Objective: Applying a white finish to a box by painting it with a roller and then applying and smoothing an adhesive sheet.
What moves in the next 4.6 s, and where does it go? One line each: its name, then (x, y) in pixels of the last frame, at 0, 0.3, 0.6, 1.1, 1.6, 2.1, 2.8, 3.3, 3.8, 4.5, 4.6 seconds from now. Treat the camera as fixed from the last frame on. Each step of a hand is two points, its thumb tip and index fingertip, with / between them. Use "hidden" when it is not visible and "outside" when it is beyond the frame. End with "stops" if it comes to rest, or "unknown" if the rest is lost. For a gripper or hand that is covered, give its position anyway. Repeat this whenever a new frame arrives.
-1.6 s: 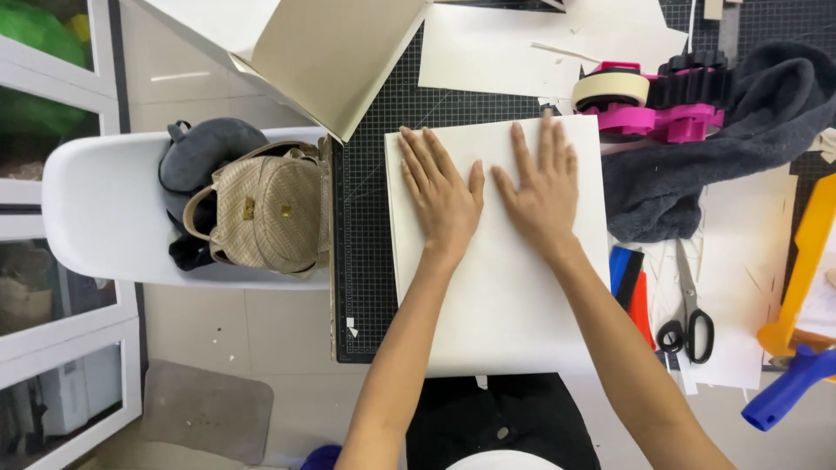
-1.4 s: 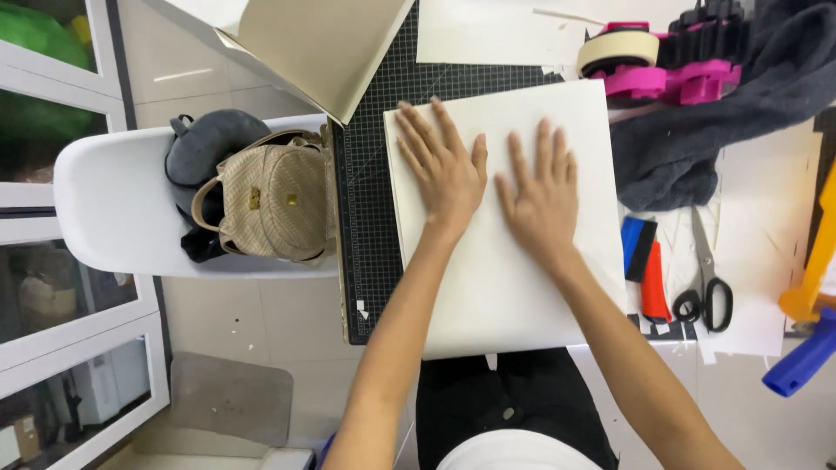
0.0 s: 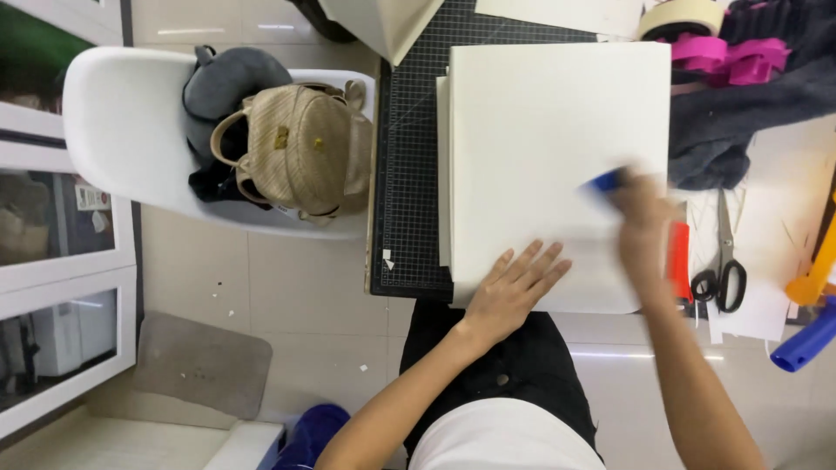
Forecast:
blue squeegee with black edge: (609, 184) (471, 55) (459, 214) (467, 41) (470, 95) (465, 206) (463, 271) (455, 257) (468, 78) (461, 91) (460, 58)
left hand: (526, 277)/(567, 262) (514, 287)/(560, 268) (527, 297)/(554, 273) (535, 296)/(555, 265) (540, 297)/(557, 267) (541, 304)/(551, 276) (546, 311)/(544, 287) (536, 313)/(533, 290) (535, 308)/(556, 271) stops
right hand: (641, 210)/(621, 181) (470, 73)/(469, 50) (454, 221)/(449, 203) (453, 49)/(460, 21) (470, 103)/(459, 71) (467, 214)/(455, 191) (471, 228)/(455, 213) (464, 260)/(442, 247) (462, 77)/(462, 57) (459, 92)/(457, 66) (454, 60)/(457, 32)

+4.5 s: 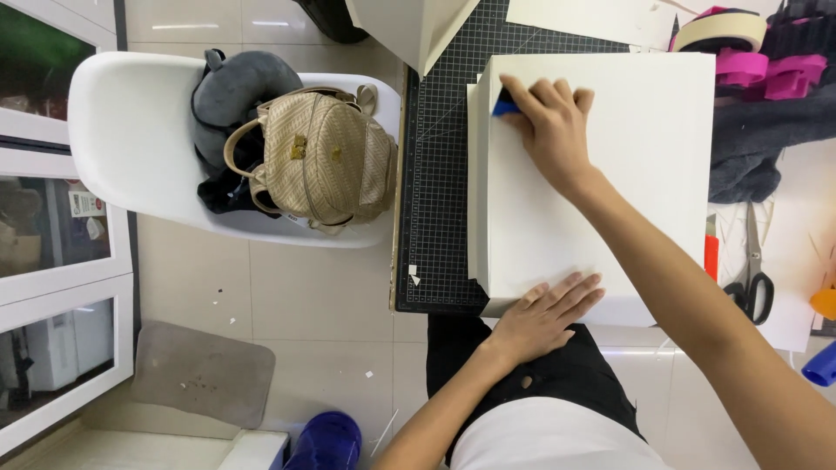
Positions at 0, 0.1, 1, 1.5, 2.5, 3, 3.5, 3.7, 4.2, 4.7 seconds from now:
blue squeegee with black edge: (507, 103) (507, 68) (687, 40) (567, 52) (704, 117) (654, 118) (697, 72) (644, 61) (671, 68) (673, 71)
left hand: (572, 325)/(603, 289) (574, 328)/(602, 289) (610, 264)/(588, 198) (611, 278)/(587, 211) (554, 328)/(597, 296) (552, 334)/(600, 293) (551, 335)/(601, 292) (548, 338)/(593, 294) (557, 340)/(606, 292) (557, 338)/(596, 296)
right hand: (506, 104)/(506, 77) (502, 71)/(507, 42) (674, 48)/(706, 19) (568, 73)/(566, 68) (690, 121)/(715, 95) (644, 130)/(655, 104) (680, 80)/(710, 57) (632, 63)/(640, 37) (654, 77)/(671, 48) (659, 84)/(679, 52)

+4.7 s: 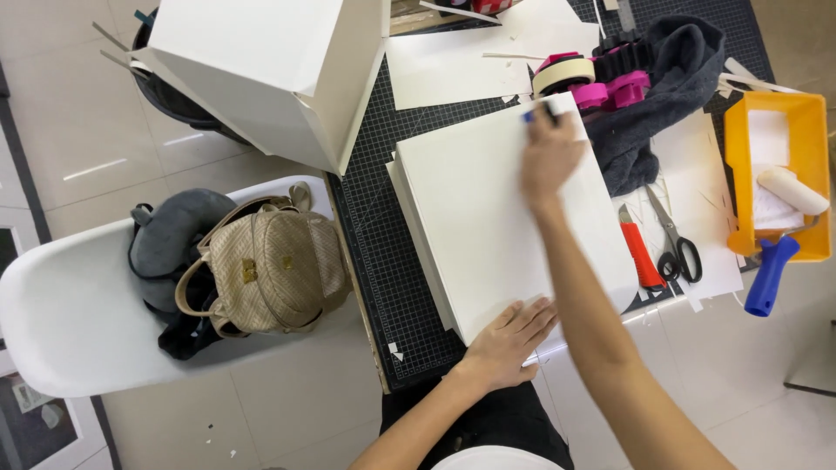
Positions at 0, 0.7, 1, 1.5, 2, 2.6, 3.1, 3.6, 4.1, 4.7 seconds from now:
blue squeegee with black edge: (539, 115) (453, 133) (427, 145) (421, 139) (423, 163) (437, 170) (464, 248) (473, 309) (499, 276) (531, 212)
left hand: (539, 364)/(556, 315) (530, 363)/(542, 325) (531, 363)/(538, 337) (532, 365)/(543, 325) (530, 360)/(554, 314) (528, 360)/(553, 311) (529, 358)/(549, 317) (528, 349)/(538, 316) (535, 362)/(551, 314) (540, 361)/(561, 310)
right hand: (533, 127)/(538, 100) (448, 139)/(444, 118) (425, 155)/(415, 136) (416, 148)/(405, 131) (435, 163)/(417, 151) (449, 171)/(436, 160) (476, 249)/(458, 243) (472, 250)/(453, 248) (517, 261)/(491, 264) (543, 214)/(527, 202)

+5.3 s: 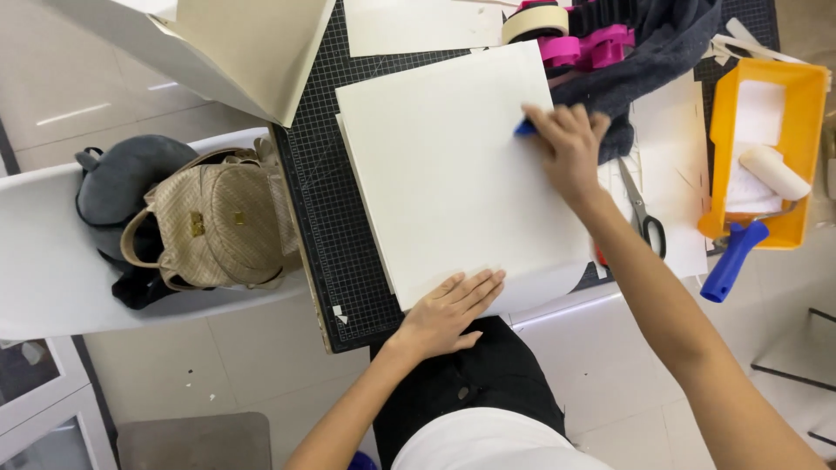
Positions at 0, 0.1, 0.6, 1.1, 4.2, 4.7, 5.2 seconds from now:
blue squeegee with black edge: (528, 127) (533, 204) (551, 224) hidden (452, 293) (400, 299) (486, 267)
left hand: (478, 332)/(502, 287) (478, 333)/(502, 288) (483, 330)/(504, 286) (480, 286)/(486, 238) unknown
right hand: (536, 143)/(527, 124) (546, 195)/(533, 183) (559, 216)/(546, 206) unknown

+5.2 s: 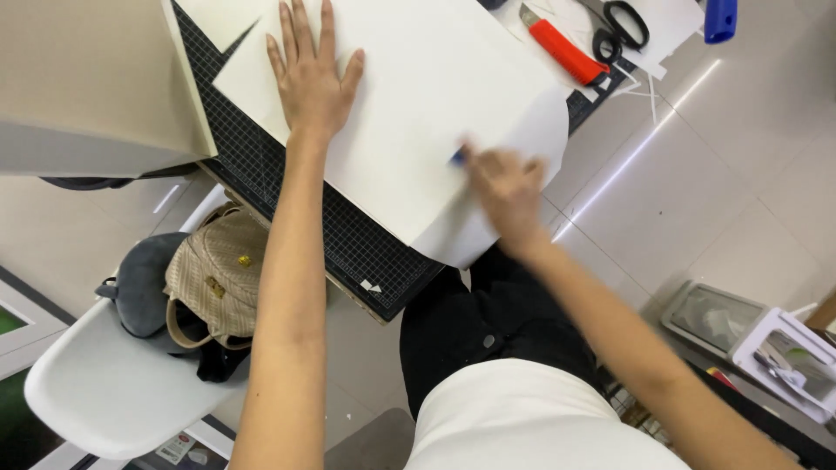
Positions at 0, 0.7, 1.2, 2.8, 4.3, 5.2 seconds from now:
blue squeegee with black edge: (462, 155) (490, 36) (474, 17) outside (431, 203) (573, 29)
left hand: (360, 46)/outside (361, 40)/outside (362, 41)/outside (361, 37)/outside (359, 51)/(328, 13) (345, 14)/outside
right hand: (485, 154)/(470, 132) (479, 34)/(465, 21) (472, 21)/(459, 9) outside (451, 202)/(444, 190) (558, 52)/(563, 6)

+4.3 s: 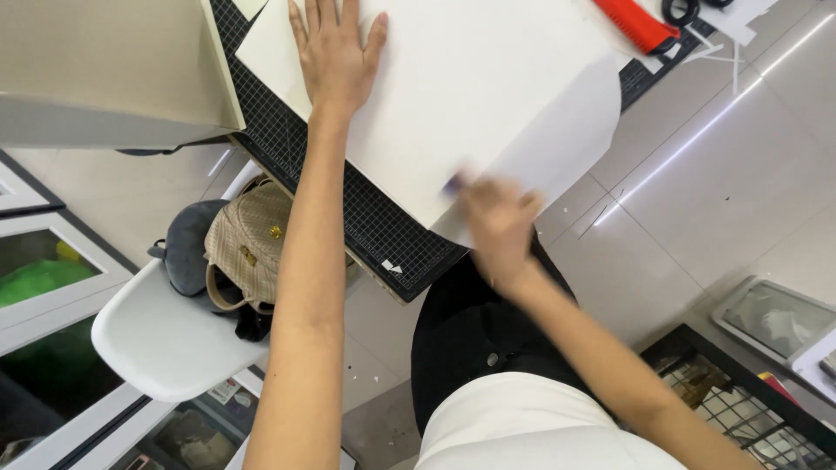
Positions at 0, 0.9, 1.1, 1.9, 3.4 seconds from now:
white box covered with adhesive sheet: (438, 78) (438, 78) (428, 72) (445, 111) (455, 73)
blue squeegee with black edge: (455, 185) outside (593, 8) outside outside
left hand: (383, 13)/outside outside outside outside (376, 213)/(365, 210)
right hand: (478, 184)/(469, 172) (615, 11)/outside (585, 38)/outside outside (616, 27)/(559, 61)

